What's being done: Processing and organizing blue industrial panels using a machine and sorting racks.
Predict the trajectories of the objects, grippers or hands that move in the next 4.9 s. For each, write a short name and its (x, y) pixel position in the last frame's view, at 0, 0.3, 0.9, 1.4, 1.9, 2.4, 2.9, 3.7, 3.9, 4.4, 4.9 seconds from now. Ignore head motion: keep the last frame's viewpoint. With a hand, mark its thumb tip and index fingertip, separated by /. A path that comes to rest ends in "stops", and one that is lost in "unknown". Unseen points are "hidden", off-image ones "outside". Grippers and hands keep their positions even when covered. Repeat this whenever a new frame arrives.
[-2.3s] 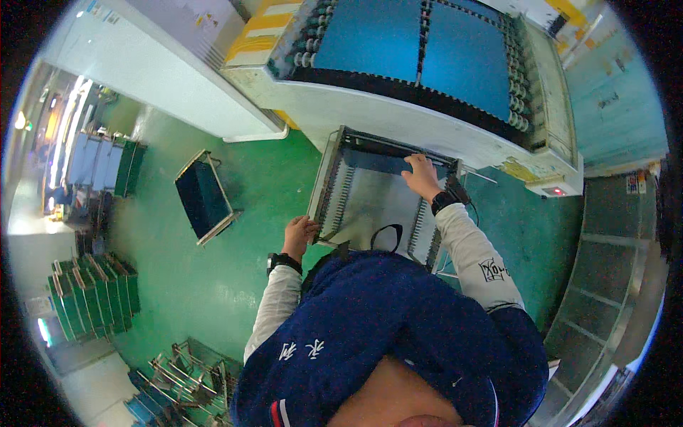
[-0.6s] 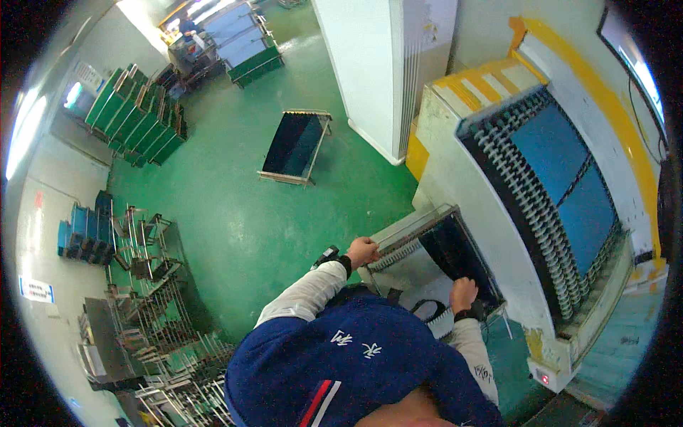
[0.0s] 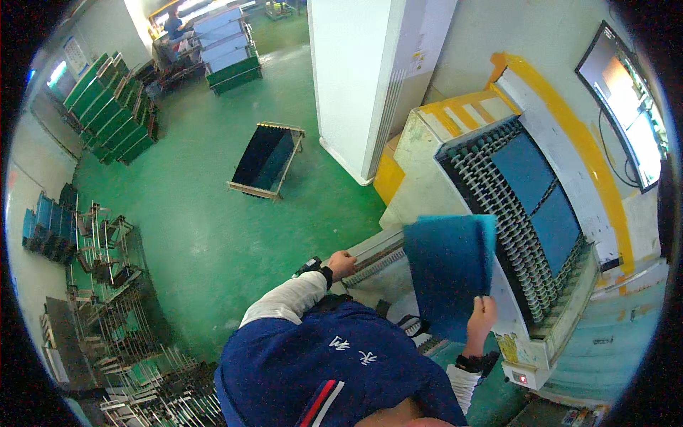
blue panel: (448, 273) (472, 253) (448, 242) (475, 237) (499, 220) (511, 210) (514, 206) (519, 192) stops
blue panel: (455, 269) (472, 257) (453, 252) (521, 280) (539, 285) (549, 274) (553, 267) (554, 246) stops
blue panel: hidden hidden hidden hidden (453, 280) (453, 280) (453, 280) (453, 280) (442, 261) (417, 276) (444, 282)
left hand: (356, 255)/(356, 260) (381, 263)/(379, 270) (388, 253)/(394, 255) (395, 244)/(393, 248) (430, 221)/(429, 224) (450, 210)/(451, 212) (451, 206)/(452, 207) (340, 264)/(342, 261) (343, 263)/(342, 259) (349, 267)/(347, 262) (349, 262)/(345, 257)
right hand: (476, 301)/(479, 300) (497, 292)/(492, 290) (484, 274)/(482, 270) (471, 320)/(468, 318) (497, 336)/(494, 334) (509, 322)/(505, 320) (511, 317)/(508, 314) (440, 291)/(446, 287) (436, 283)/(444, 275) (435, 287)/(437, 289) (471, 302)/(473, 305)

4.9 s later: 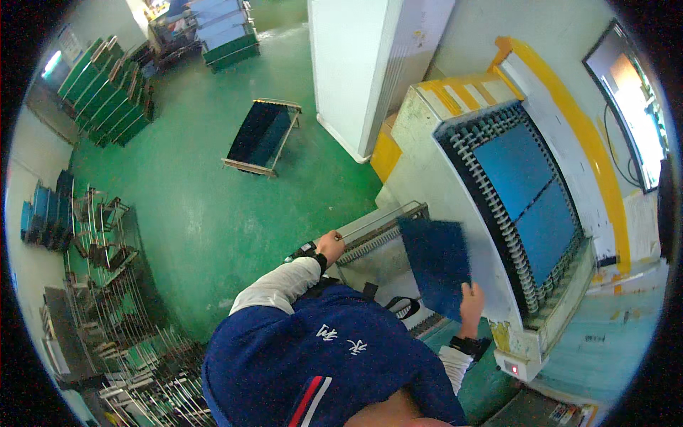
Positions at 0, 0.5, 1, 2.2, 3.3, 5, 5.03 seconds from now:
blue panel: (438, 265) (492, 261) (492, 248) (514, 233) (533, 200) stops
slotted metal rack: (393, 272) (393, 272) (393, 272) (396, 278) (388, 275) (376, 281) (375, 279)
left hand: (341, 241)/(337, 236) (335, 242)/(335, 238) (336, 241)/(336, 238) (351, 320)/(341, 314) (361, 333)/(353, 331) (349, 336)/(344, 333) (349, 332)/(345, 329)
right hand: (464, 286)/(467, 290) (477, 295)/(475, 294) (470, 275)/(464, 273) (492, 256)/(482, 253) (444, 271)/(450, 269) (441, 280)/(442, 278) (441, 282)/(441, 280)

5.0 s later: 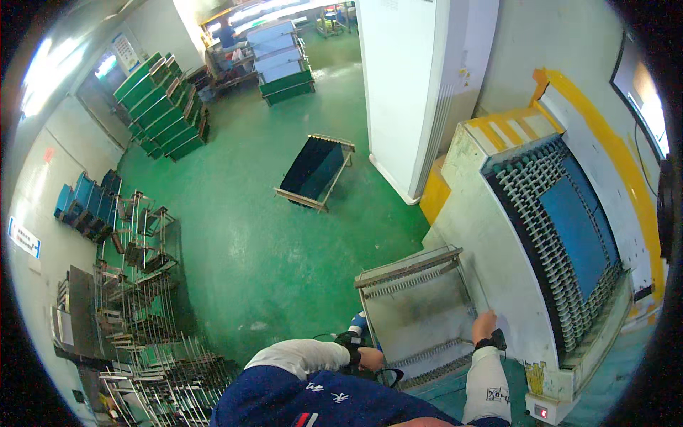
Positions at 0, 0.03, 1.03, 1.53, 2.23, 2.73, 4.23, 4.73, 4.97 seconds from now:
slotted metal rack: (416, 315) (416, 313) (421, 317) (392, 308) (267, 254) (196, 251) (135, 338) (134, 318) (134, 318)
left hand: (380, 367)/(376, 364) (382, 363)/(378, 359) (381, 287)/(372, 286) (309, 288)/(309, 299) (188, 276)/(196, 284) (146, 288)/(151, 294) (105, 359)/(109, 362) (82, 316)/(83, 319) (84, 278)/(86, 279)
right hand: (481, 318)/(482, 317) (481, 320)/(482, 318) (431, 378)/(441, 376) (424, 360)/(429, 361) (298, 256)/(304, 255) (193, 218)/(195, 215) (92, 284)/(90, 280) (86, 264)/(87, 261) (115, 242)/(119, 242)

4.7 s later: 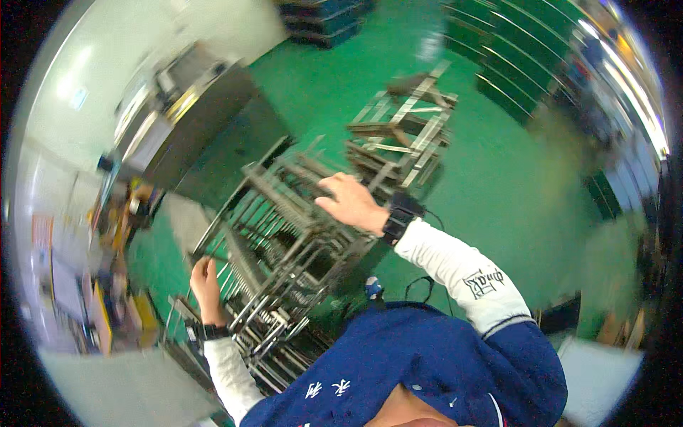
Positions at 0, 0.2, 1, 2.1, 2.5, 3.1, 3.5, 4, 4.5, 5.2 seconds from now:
slotted metal rack of dark panels: (558, 317) (558, 317) (558, 317) (558, 317) (558, 317) (559, 317) (556, 317) (560, 316) (560, 334) (534, 390)
left hand: (209, 266)/(206, 263) (295, 242)/(294, 236) (534, 255)/(530, 256) (595, 304)/(592, 301) (590, 307)/(589, 302) (578, 305)/(581, 301) (574, 308)/(580, 304) (584, 305)/(583, 297) (592, 325)/(590, 318) (571, 388)/(569, 380)
right hand: (320, 203)/(322, 187) (433, 237)/(432, 234) (448, 404)/(449, 405) (535, 355)/(533, 355) (536, 342)/(533, 341) (540, 326)/(527, 324) (534, 327)/(524, 323) (527, 338)/(517, 336) (508, 357)/(503, 354) (498, 379)/(489, 376)

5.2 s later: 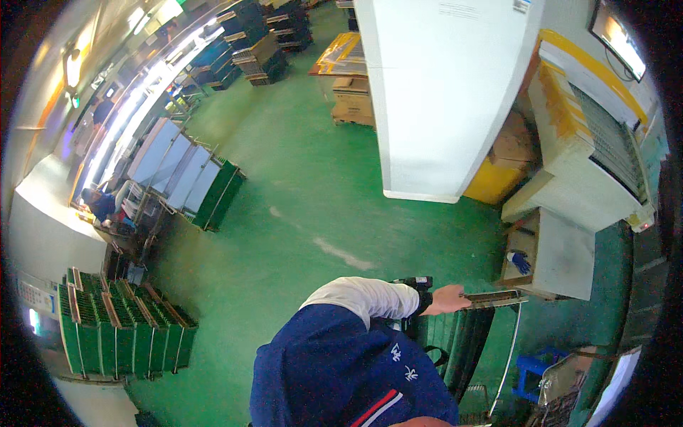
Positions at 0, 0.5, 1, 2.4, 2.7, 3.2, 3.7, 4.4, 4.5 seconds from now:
slotted metal rack of dark panels: (470, 352) (508, 341) (558, 306) (577, 243) stops
long blue panel: hidden hidden hidden hidden hidden (579, 227) (583, 230) (615, 185) (615, 187)
long blue panel: hidden hidden hidden hidden hidden (585, 224) (588, 227) (613, 182) (611, 184)
left hand: (471, 303)/(458, 300) (531, 280)/(521, 279) (563, 238)/(556, 241) (533, 248)/(529, 249) (516, 281)/(513, 282) (524, 317)/(522, 317) (555, 280)/(550, 280) (612, 229)/(606, 234) (611, 229)/(607, 234)
right hand: (456, 374)/(455, 376) (459, 413)/(462, 416) (545, 377)/(537, 381) (603, 247)/(603, 246) (594, 237)/(593, 234) (590, 235)/(590, 235) (595, 232)/(594, 232) (625, 185)/(624, 179) (623, 185)/(621, 179)

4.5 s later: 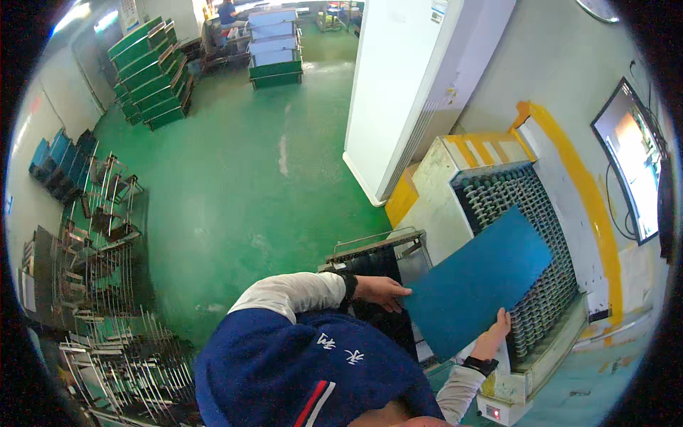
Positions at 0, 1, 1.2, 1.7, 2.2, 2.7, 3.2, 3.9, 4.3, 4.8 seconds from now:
long blue panel: (477, 282) (507, 241) (514, 235) (522, 226) (530, 217) stops
long blue panel: (481, 284) (533, 297) (539, 295) (545, 288) (548, 281) (546, 282) (551, 273) stops
pair of long blue panels: hidden hidden hidden hidden hidden hidden hidden (390, 290) (392, 288) (472, 281)
left hand: (412, 289)/(408, 299) (454, 231)/(454, 236) (464, 221)/(462, 225) (474, 211)/(473, 216) (465, 225)/(465, 228) (357, 240)/(357, 242) (329, 269)/(330, 269) (323, 282)/(323, 284) (346, 270)/(346, 274) (395, 287)/(388, 292)
right hand: (499, 314)/(505, 308) (492, 336)/(510, 333) (490, 330)/(508, 328) (504, 327)/(517, 327) (511, 323)/(523, 319) (518, 319)/(528, 316) (415, 309)/(420, 304) (397, 324)/(400, 322) (406, 328)/(410, 330) (474, 333)/(478, 338)

